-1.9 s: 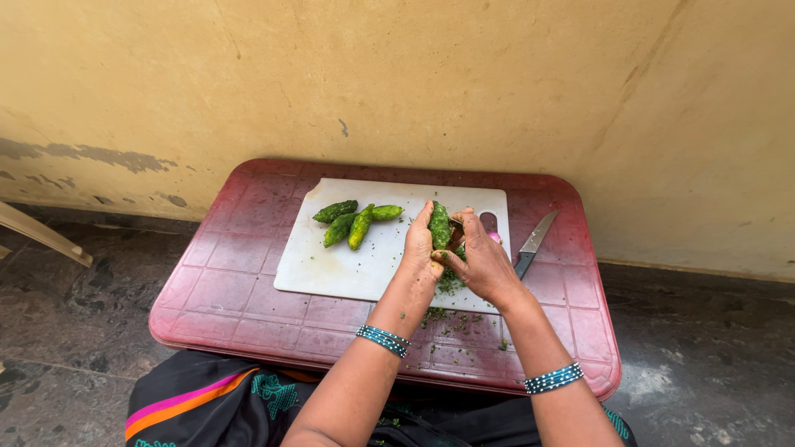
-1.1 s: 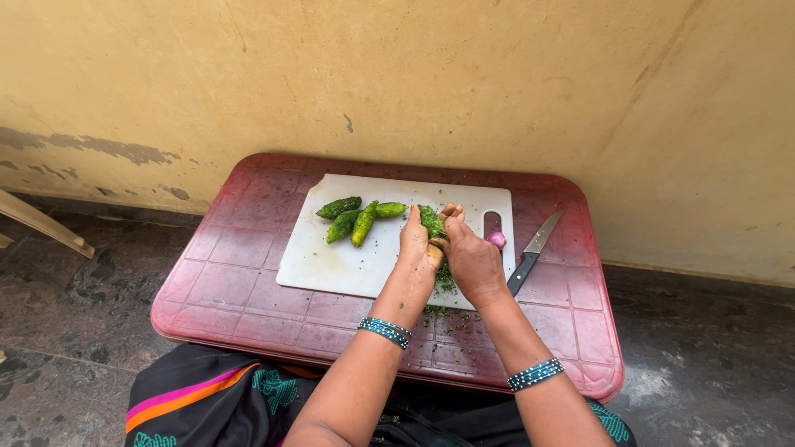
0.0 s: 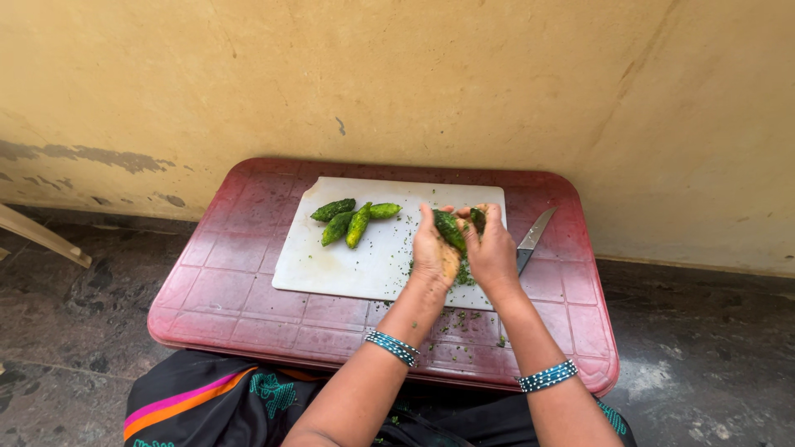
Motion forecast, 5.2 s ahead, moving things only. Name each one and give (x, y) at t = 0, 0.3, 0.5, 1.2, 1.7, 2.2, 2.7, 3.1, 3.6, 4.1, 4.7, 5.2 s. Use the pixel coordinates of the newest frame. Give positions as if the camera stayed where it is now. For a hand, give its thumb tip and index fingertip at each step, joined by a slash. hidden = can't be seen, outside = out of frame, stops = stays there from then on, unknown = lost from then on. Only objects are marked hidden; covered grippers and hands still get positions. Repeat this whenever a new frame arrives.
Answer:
green bitter gourd: (448, 231) (437, 227) (437, 227) (423, 224) (425, 222) (442, 231) (429, 228) (425, 224) (475, 219) (460, 224) (455, 224) (447, 223)
small metal scraper: (476, 220) (465, 219) (455, 225) (464, 230) (470, 234) (457, 224) (476, 222) (489, 221) (508, 219) (489, 223) (469, 219) (461, 222)
left hand: (423, 210)/(449, 211) (424, 197)/(448, 194) (425, 193)/(449, 192) (411, 197)/(427, 207) (404, 200)/(423, 204) (429, 200)/(441, 208) (415, 201)/(431, 208) (400, 206)/(435, 207) (454, 218)/(459, 218) (454, 222)/(468, 217) (446, 210)/(459, 213) (432, 208)/(453, 210)
right hand: (463, 220)/(477, 210) (448, 232)/(463, 212) (431, 256)/(450, 210) (428, 250)/(442, 229) (470, 235)/(472, 227) (437, 256)/(455, 214) (440, 254)/(434, 222) (439, 240)/(440, 234) (490, 206)/(496, 219) (492, 214)/(484, 220) (449, 240)/(472, 208) (440, 251)/(464, 217)

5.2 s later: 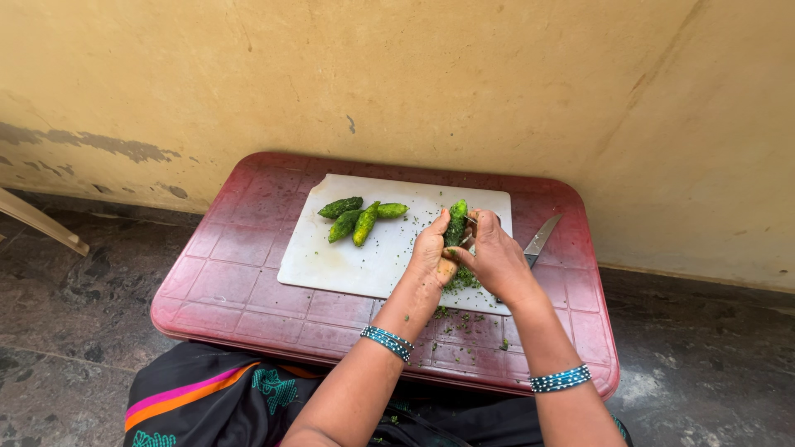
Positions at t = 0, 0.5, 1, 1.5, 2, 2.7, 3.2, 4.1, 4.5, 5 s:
green bitter gourd: (456, 223) (432, 220) (447, 220) (447, 220) (437, 219) (453, 222) (441, 222) (429, 216) (468, 220) (453, 224)
small metal scraper: (471, 222) (478, 222) (485, 222) (463, 221) (466, 221) (471, 221) (455, 228) (474, 221) (484, 218) (468, 224)
left hand: (441, 208)/(462, 211) (417, 205)/(440, 210) (430, 204)/(457, 205) (435, 200)/(471, 203) (422, 204)/(454, 203) (435, 203)/(459, 209) (424, 205)/(448, 208) (415, 198)/(437, 198) (457, 207)/(464, 207) (448, 204)/(459, 207)
right hand: (449, 251)/(474, 218) (438, 242)/(449, 232) (483, 218)/(486, 218) (443, 247)/(462, 210) (445, 240)/(452, 229) (450, 237)/(474, 211) (442, 250)/(456, 208) (456, 240)/(463, 232) (467, 226)/(487, 209) (455, 255)/(468, 214)

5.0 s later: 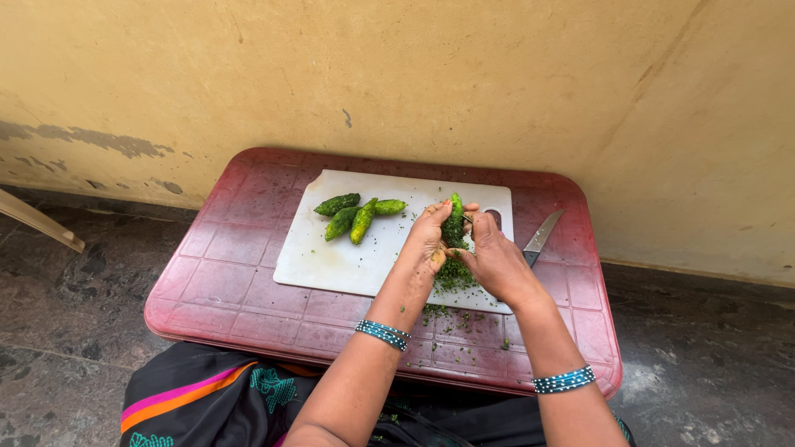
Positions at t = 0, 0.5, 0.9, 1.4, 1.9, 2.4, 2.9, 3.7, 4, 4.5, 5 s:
green bitter gourd: (453, 221) (441, 219) (447, 209) (451, 217) (456, 216) (445, 214) (428, 217) (454, 224) (443, 220) stops
small metal scraper: (468, 221) (472, 222) (475, 222) (478, 223) (471, 221) (467, 231) (464, 241) (468, 221) (472, 222) (478, 222) (485, 223)
left hand: (447, 200)/(459, 203) (432, 201)/(442, 203) (432, 203)/(457, 206) (443, 200)/(460, 205) (448, 201)/(471, 208) (435, 200)/(453, 206) (418, 202)/(440, 209) (452, 207)/(464, 216) (441, 204)/(449, 213) (428, 200)/(444, 207) (430, 196)/(457, 209)
right hand: (455, 253)/(468, 211) (450, 246)/(453, 229) (448, 236)/(462, 233) (478, 224)/(483, 217) (456, 238)/(473, 214) (455, 234)/(458, 223) (465, 245)/(468, 238) (459, 252)/(470, 213) (457, 243)/(462, 223) (455, 239)/(449, 232) (487, 224)/(487, 224)

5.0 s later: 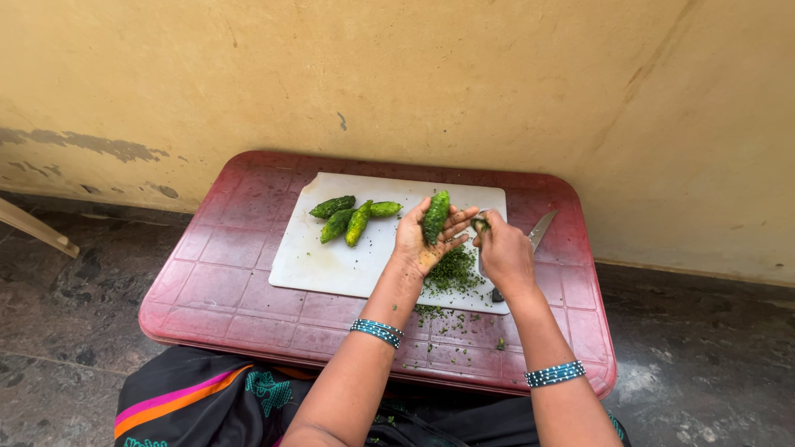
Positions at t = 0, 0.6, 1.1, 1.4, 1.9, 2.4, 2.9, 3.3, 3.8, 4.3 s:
small metal scraper: (478, 223) (456, 222) (460, 224) (463, 224) (467, 226) (454, 221) (460, 223) (464, 224) (469, 226) (462, 224)
left hand: (424, 198)/(451, 210) (435, 199)/(456, 212) (425, 196)/(444, 205) (421, 198)/(442, 206) (411, 196)/(439, 200) (428, 202)/(446, 208) (420, 200)/(448, 207) (412, 206)/(441, 209) (410, 192)/(442, 193) (431, 203)/(453, 214)
right hand: (481, 224)/(480, 224) (445, 245)/(459, 215) (443, 241)/(448, 226) (440, 236)/(446, 233) (467, 230)/(469, 220) (437, 245)/(455, 211) (455, 240)/(451, 229) (450, 241)/(440, 235) (457, 226)/(472, 213) (448, 251)/(462, 215)

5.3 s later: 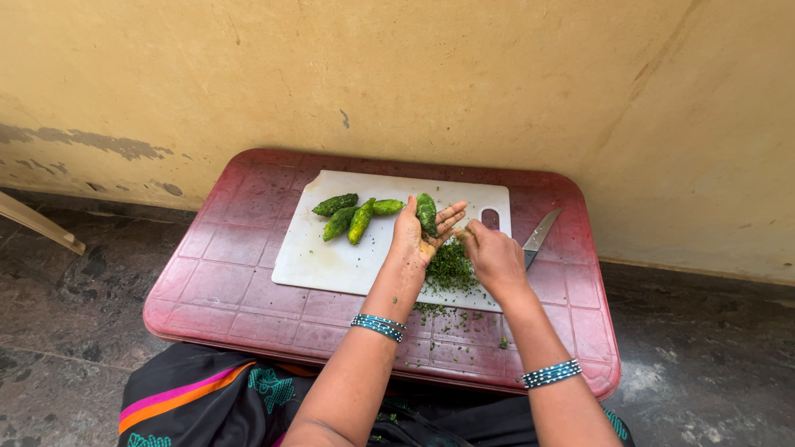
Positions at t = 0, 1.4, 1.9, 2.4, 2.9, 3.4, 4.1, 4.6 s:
green bitter gourd: (426, 215) (452, 218) (438, 217) (444, 219) (450, 219) (446, 220) (434, 211) (436, 215)
small metal scraper: (460, 233) (459, 238) (476, 238) (473, 244) (471, 219) (458, 222) (470, 225) (477, 227)
left hand: (410, 199)/(438, 200) (441, 199)/(457, 211) (428, 197)/(451, 210) (430, 198)/(454, 210) (435, 199)/(456, 207) (431, 199)/(452, 211) (418, 194)/(444, 203) (419, 195)/(445, 205)
right hand: (461, 232)/(468, 235) (453, 239)/(463, 224) (472, 241)/(469, 234) (483, 237)/(480, 232) (478, 222)/(476, 207) (447, 244)/(458, 214) (451, 235)/(451, 237) (480, 234)/(487, 223)

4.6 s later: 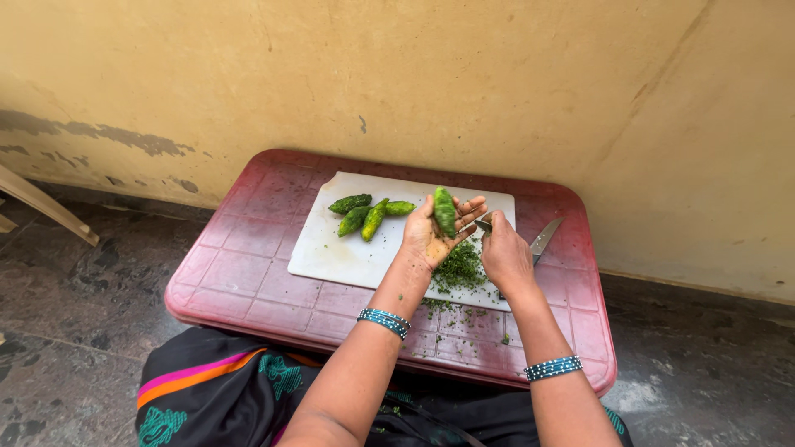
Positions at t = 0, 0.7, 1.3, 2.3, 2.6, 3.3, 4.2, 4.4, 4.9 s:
green bitter gourd: (445, 212) (450, 208) (442, 236) (450, 214) (454, 220) (440, 215) (449, 222) (449, 222) (436, 220)
small metal scraper: (483, 225) (491, 220) (458, 232) (474, 218) (468, 213) hidden (459, 220) (461, 219) (445, 231)
left hand: (429, 193)/(454, 203) (444, 182)/(474, 197) (435, 210)/(467, 223) (437, 190)/(462, 201) (446, 200)/(472, 205) (428, 197)/(451, 205) (442, 194)/(455, 208) (441, 193)/(458, 207) (422, 199)/(442, 202)
right hand: (486, 231)/(492, 222) (473, 226)/(494, 209) (436, 264)/(463, 227) (452, 229)/(477, 207) (437, 247)/(468, 205) (434, 238)/(443, 202) (442, 239)/(462, 210) (443, 250)/(461, 212) (442, 241)/(443, 215)

